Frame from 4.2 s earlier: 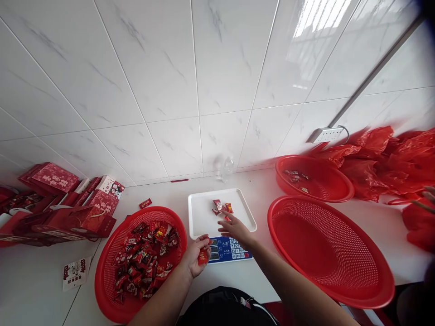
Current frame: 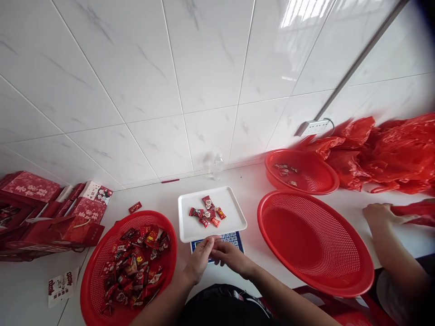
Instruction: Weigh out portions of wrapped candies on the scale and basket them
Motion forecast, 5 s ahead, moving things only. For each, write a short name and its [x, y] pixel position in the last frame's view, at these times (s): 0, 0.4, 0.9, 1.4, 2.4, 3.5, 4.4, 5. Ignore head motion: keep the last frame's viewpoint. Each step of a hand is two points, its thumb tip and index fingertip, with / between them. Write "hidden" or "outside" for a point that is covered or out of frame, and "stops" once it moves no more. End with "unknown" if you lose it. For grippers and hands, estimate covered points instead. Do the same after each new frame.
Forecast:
small orange-red candy: [215, 241] [181, 267] [184, 262] [183, 266] [180, 274] [184, 271] [176, 275] [198, 207]
dark red cartoon candy: [209, 214] [209, 214] [209, 214] [209, 214] [205, 217] [275, 230] stops
small orange-red candy: [215, 222] [214, 221] [264, 218] [271, 234] stops
red and white candy: [207, 201] [207, 201] [207, 201] [207, 201] [207, 201] [207, 201] [219, 214] hidden
dark maroon candy: [195, 212] [195, 212] [195, 212] [195, 212] [195, 212] [195, 212] [220, 214] hidden
left hand: [212, 239]/[219, 236] [181, 251]/[188, 253] [185, 247]/[191, 250] [185, 250]/[191, 252] [183, 255]/[188, 258] [188, 252]/[193, 256] [181, 254]/[185, 257] [192, 222]/[188, 211]
right hand: [212, 248]/[211, 256] [214, 222]/[212, 219] [261, 218]/[261, 216] [218, 228]/[218, 216] [208, 223]/[204, 217] [251, 216]/[251, 208] [223, 215]/[218, 211] [275, 230]/[281, 218]

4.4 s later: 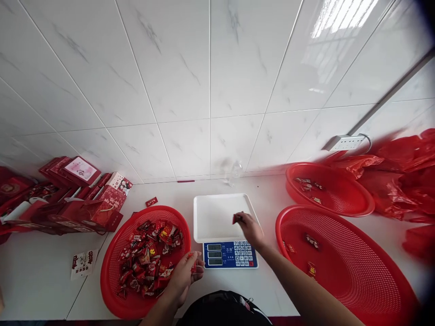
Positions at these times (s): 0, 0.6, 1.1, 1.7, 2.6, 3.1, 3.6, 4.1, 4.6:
large red candy packet: hidden hidden hidden hidden [168, 248] [168, 248] [167, 248] [166, 247] [216, 254]
small orange-red candy: [194, 269] [219, 206] stops
left hand: [198, 251]/[201, 254] [209, 221]/[205, 210] [163, 263]/[156, 246] [159, 254]/[162, 240] [165, 231]/[166, 231] [173, 247]/[163, 233] [175, 247]/[170, 239] [168, 229]/[171, 231] [206, 231]/[207, 230]
right hand: [240, 220]/[235, 216] [296, 244]/[304, 233] [265, 233]/[265, 224] [263, 240]/[261, 232] [257, 243]/[255, 236] [252, 243]/[249, 238] [256, 247]/[253, 243] [228, 246]/[225, 240] [218, 250]/[217, 239]

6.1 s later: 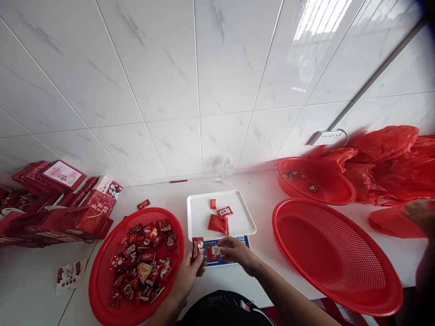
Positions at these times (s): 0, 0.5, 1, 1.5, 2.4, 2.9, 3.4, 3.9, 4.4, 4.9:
dark red cartoon candy: [213, 253] [203, 217] stops
red candy with white print: [197, 247] [200, 253] [220, 220] [213, 206] stops
long red candy bar: hidden hidden hidden hidden hidden [199, 256] [216, 258] [234, 218] [230, 215] [226, 212]
left hand: [204, 253]/[204, 254] [208, 262]/[206, 262] [208, 256]/[206, 257] [166, 252]/[163, 245] [155, 241]/[154, 243] [201, 252]/[197, 242] [219, 250]/[217, 254] [211, 253]/[209, 252] [195, 256]/[193, 255] [184, 272]/[181, 247]
right hand: [218, 246]/[220, 244] [217, 233]/[217, 227] [223, 226]/[222, 223] [228, 253]/[226, 249] [227, 260]/[226, 255] [216, 261]/[212, 255] [218, 259]/[220, 265] [233, 220]/[232, 219] [215, 216]/[213, 207] [230, 246]/[226, 242]

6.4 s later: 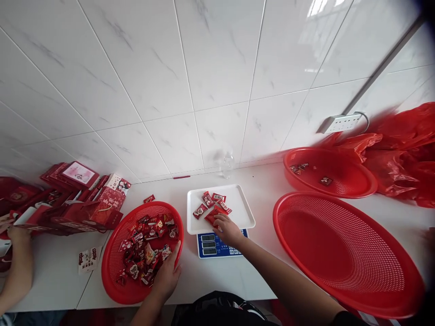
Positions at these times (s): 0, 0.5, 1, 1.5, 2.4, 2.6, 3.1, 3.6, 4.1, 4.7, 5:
large red candy packet: [213, 217] [217, 216] [217, 216] [217, 216] [214, 217] [222, 216] [255, 229] [295, 244] stops
small orange-red candy: [205, 193] [205, 193] [205, 193] [205, 193] [205, 193] [205, 193] [205, 193] [205, 193] [205, 193] [205, 197] [242, 198]
red candy with white label: [218, 197] [218, 197] [218, 197] [218, 197] [218, 197] [218, 197] [218, 197] [218, 197] [218, 197] [210, 201] [246, 206]
dark red cartoon candy: [200, 211] [200, 211] [200, 211] [200, 211] [200, 211] [200, 211] [202, 208] [234, 221] [275, 221] stops
red candy with white print: [208, 200] [208, 200] [208, 200] [208, 200] [208, 200] [208, 200] [208, 200] [208, 200] [208, 200] [208, 203] [246, 206]
long red candy bar: [225, 207] [225, 207] [225, 207] [223, 204] [316, 219] stops
red plastic mesh basket: [345, 254] [345, 254] [326, 241] [309, 234] stops
left hand: [179, 265]/[178, 242] [182, 255]/[180, 236] [183, 245]/[180, 227] [184, 244]/[180, 227] [186, 239]/[180, 223] [191, 230]/[188, 216] [199, 213]/[201, 205] [209, 223]/[210, 219] [170, 229]/[170, 227] [168, 236]/[168, 234] [168, 238]/[169, 233]
right hand: [214, 229]/[211, 227] [272, 234]/[275, 224] [264, 222]/[268, 216] [223, 204]/[221, 199] [212, 222]/[211, 207] [224, 218]/[221, 206] [270, 229]/[271, 219] [232, 217]/[233, 215] [234, 210]/[239, 201] [211, 204]/[206, 203] [249, 206]/[246, 202]

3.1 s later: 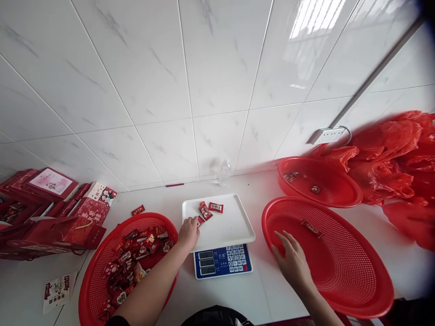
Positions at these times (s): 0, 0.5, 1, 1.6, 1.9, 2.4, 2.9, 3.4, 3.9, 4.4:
large red candy packet: [255, 243] [294, 258] stops
small orange-red candy: [202, 205] [202, 205] [202, 205] [206, 211] [249, 213] hidden hidden hidden hidden hidden
red candy with white label: [216, 207] [216, 207] [216, 207] [211, 215] [251, 222] [313, 251] stops
dark red cartoon candy: [199, 221] [235, 237] [275, 234] stops
red candy with white print: [205, 213] [205, 213] [205, 213] [208, 217] [250, 222] [292, 236] stops
left hand: [196, 227]/[198, 218] [210, 242]/[210, 236] [164, 248]/[163, 245] [160, 257]/[161, 253] [161, 258]/[161, 252] [164, 267]/[160, 254] [146, 268]/[131, 255] [142, 250]/[146, 253] [160, 253]/[147, 236] [146, 259]/[142, 242]
right hand: [273, 244]/[273, 234] [236, 235]/[235, 231] [235, 224]/[238, 213] [209, 217]/[204, 215] [251, 220]/[247, 215] [257, 238]/[260, 227] [242, 245]/[241, 235] [235, 251]/[233, 243] stops

